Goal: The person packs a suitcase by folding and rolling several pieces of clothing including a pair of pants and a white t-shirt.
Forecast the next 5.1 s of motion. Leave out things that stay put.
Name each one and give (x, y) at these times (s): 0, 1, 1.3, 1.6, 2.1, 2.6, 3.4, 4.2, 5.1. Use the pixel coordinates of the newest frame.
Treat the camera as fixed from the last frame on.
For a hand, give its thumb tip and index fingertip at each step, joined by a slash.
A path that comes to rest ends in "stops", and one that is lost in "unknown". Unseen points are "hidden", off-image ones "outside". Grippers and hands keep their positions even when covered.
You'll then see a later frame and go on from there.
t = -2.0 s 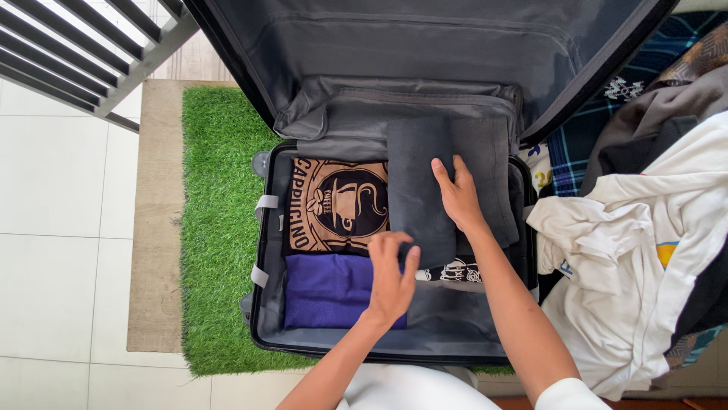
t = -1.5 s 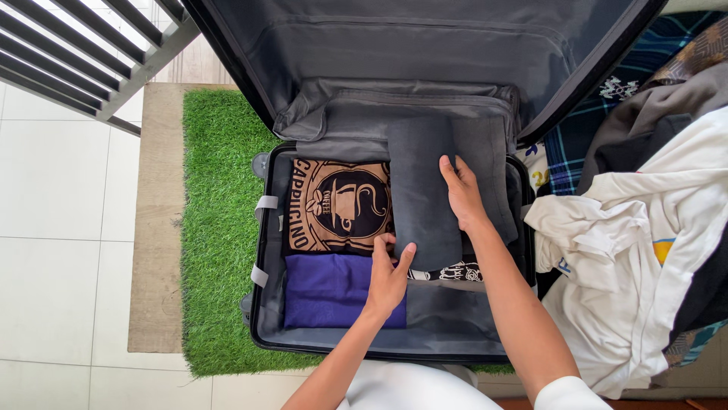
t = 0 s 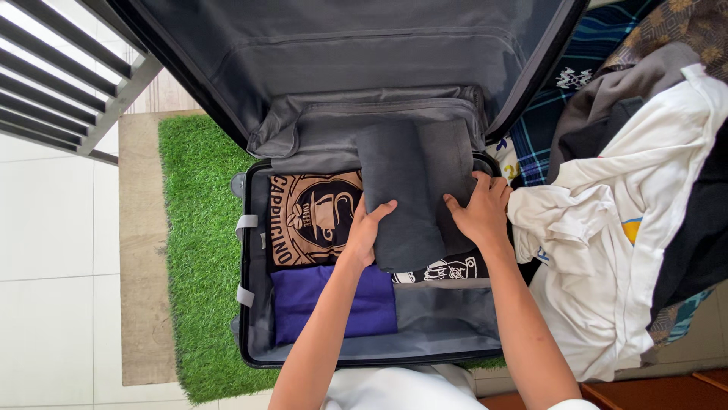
dark gray pants: (413, 194) (408, 237) (399, 238) (407, 230) (406, 232) (441, 226) (453, 245) (429, 284) (421, 275)
left hand: (393, 202)/(386, 185) (376, 240)/(369, 214) (380, 240)/(369, 213) (381, 243)/(369, 213) (382, 246)/(379, 224) (430, 271)/(437, 246) (442, 270)/(426, 237) (407, 271)/(400, 245) (367, 286)/(366, 263)
right hand: (446, 201)/(478, 174) (444, 245)/(473, 211) (427, 245)/(450, 214) (389, 242)/(406, 211) (407, 239)/(419, 210) (446, 252)/(460, 224) (470, 268)/(476, 232) (474, 330)/(460, 265) (495, 270)/(485, 241)

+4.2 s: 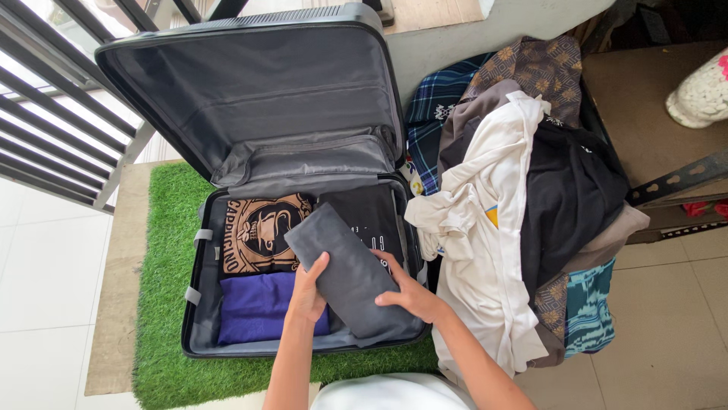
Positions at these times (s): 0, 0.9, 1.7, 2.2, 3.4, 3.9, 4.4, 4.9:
dark gray pants: (345, 269) (342, 267) (347, 252) (351, 247) (349, 245) (350, 251) (345, 297) (350, 296)
left hand: (323, 255)/(327, 244) (294, 272)/(301, 260) (295, 262)/(309, 258) (303, 261)/(314, 259) (302, 256)/(316, 257) (302, 260)/(315, 257) (301, 304)/(304, 290) (314, 308)/(306, 294)
right hand: (378, 303)/(370, 254) (405, 262)/(402, 243) (403, 276)/(405, 218) (404, 271)/(412, 239) (413, 255)/(415, 241) (392, 243)/(422, 228) (395, 287)/(414, 263) (399, 288)/(416, 262)

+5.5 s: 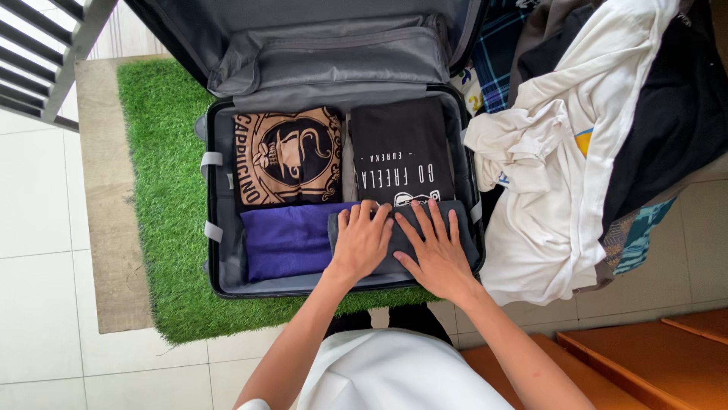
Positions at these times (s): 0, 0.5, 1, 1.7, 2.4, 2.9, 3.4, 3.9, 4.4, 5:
dark gray pants: (398, 238) (398, 240) (395, 238) (399, 238) (406, 252) stops
white t-shirt with colorful print: (557, 154) (557, 154) (557, 154) (557, 154) (557, 154) (532, 156) (508, 153) (497, 168) (451, 193) (402, 240)
left hand: (391, 224)/(389, 204) (414, 185)/(420, 159) (389, 199)/(388, 173) (371, 195)/(371, 178) (384, 215)/(390, 200) (540, 248)/(560, 227) (565, 213)/(583, 176) (478, 207)/(476, 195) (400, 232)/(413, 222) (364, 272)/(360, 225)
right hand: (396, 256)/(400, 215) (394, 256)/(401, 213) (399, 247)/(416, 206) (433, 267)/(465, 232) (457, 278)/(473, 254) (563, 264)/(612, 254) (585, 255)/(590, 248) (528, 287)/(521, 295) (462, 290)/(444, 302) (444, 224)/(446, 209)

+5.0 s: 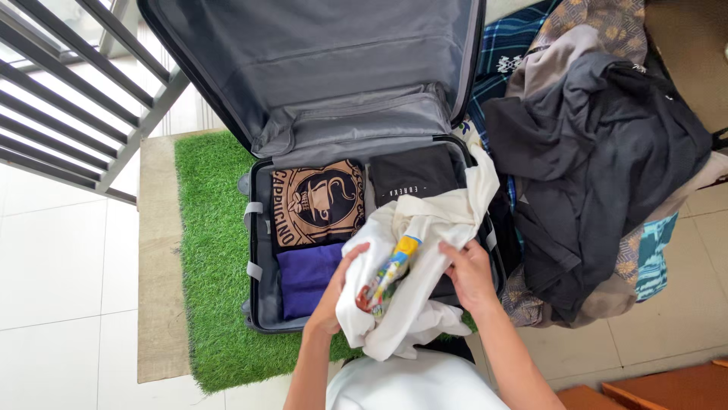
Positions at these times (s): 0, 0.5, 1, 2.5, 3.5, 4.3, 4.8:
white t-shirt with colorful print: (407, 268) (393, 267) (368, 276) (378, 341) (404, 359) (367, 290) (373, 282)
left hand: (373, 288)/(368, 247) (250, 253)/(263, 247) (342, 243)/(326, 200) (308, 344)/(334, 327) (278, 404)/(289, 389) (178, 282)/(171, 285) (232, 234)/(229, 216)
right hand: (441, 243)/(443, 232) (473, 204)/(471, 187) (364, 260)/(353, 235) (442, 308)/(444, 295) (532, 317)/(538, 322) (492, 213)/(504, 216) (465, 188)/(474, 185)

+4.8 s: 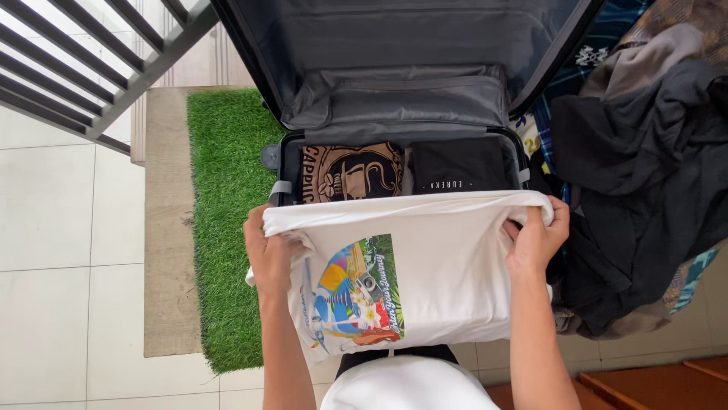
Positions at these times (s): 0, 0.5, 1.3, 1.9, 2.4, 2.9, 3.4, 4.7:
white t-shirt with colorful print: (404, 273) (394, 212) (394, 204) (390, 200) (392, 192) (406, 200) (417, 211) (393, 216)
left hand: (277, 226)/(273, 204) (265, 141)/(262, 125) (311, 118)/(298, 110) (360, 132)/(348, 112) (395, 188)/(392, 160) (472, 298)/(476, 285) (419, 295)/(437, 306) (271, 335)/(272, 305)
right hand: (531, 200)/(542, 198) (548, 141)/(559, 142) (503, 121)/(523, 132) (437, 133)/(477, 104) (457, 179)/(479, 148) (517, 264)/(545, 243) (544, 285)/(544, 287) (524, 296)/(511, 289)

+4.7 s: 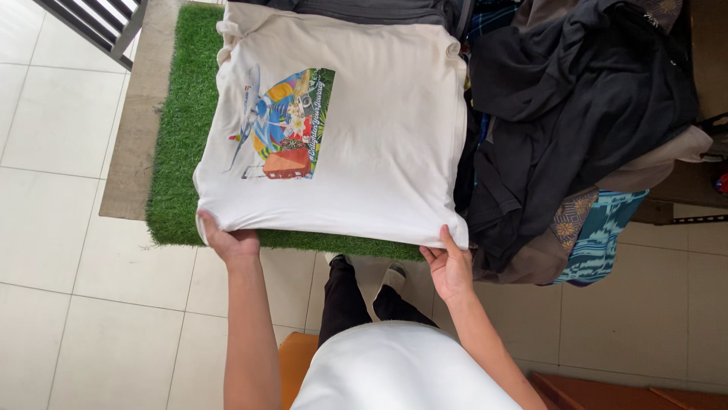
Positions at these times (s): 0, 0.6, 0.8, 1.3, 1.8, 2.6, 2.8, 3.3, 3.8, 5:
white t-shirt with colorful print: (336, 131) (337, 139) (334, 135) (334, 122) (334, 122) (334, 122) (334, 122) (327, 111) (331, 112) (342, 98)
left hand: (201, 211)/(215, 195) (219, 247)/(237, 228) (239, 248)/(267, 245) (295, 215)/(303, 224) (301, 203)/(297, 193) (364, 168)/(369, 160) (381, 152)/(385, 142) (380, 155)/(384, 142) (387, 131)/(387, 129) (421, 42)/(443, 38)
right hand: (445, 228)/(439, 224) (442, 254)/(440, 249) (433, 263)/(430, 266) (372, 252)/(370, 252) (330, 223)/(332, 211) (368, 179)/(367, 171) (384, 156)/(387, 143) (416, 85)/(432, 64) (447, 72)/(463, 68) (450, 82)/(455, 70)

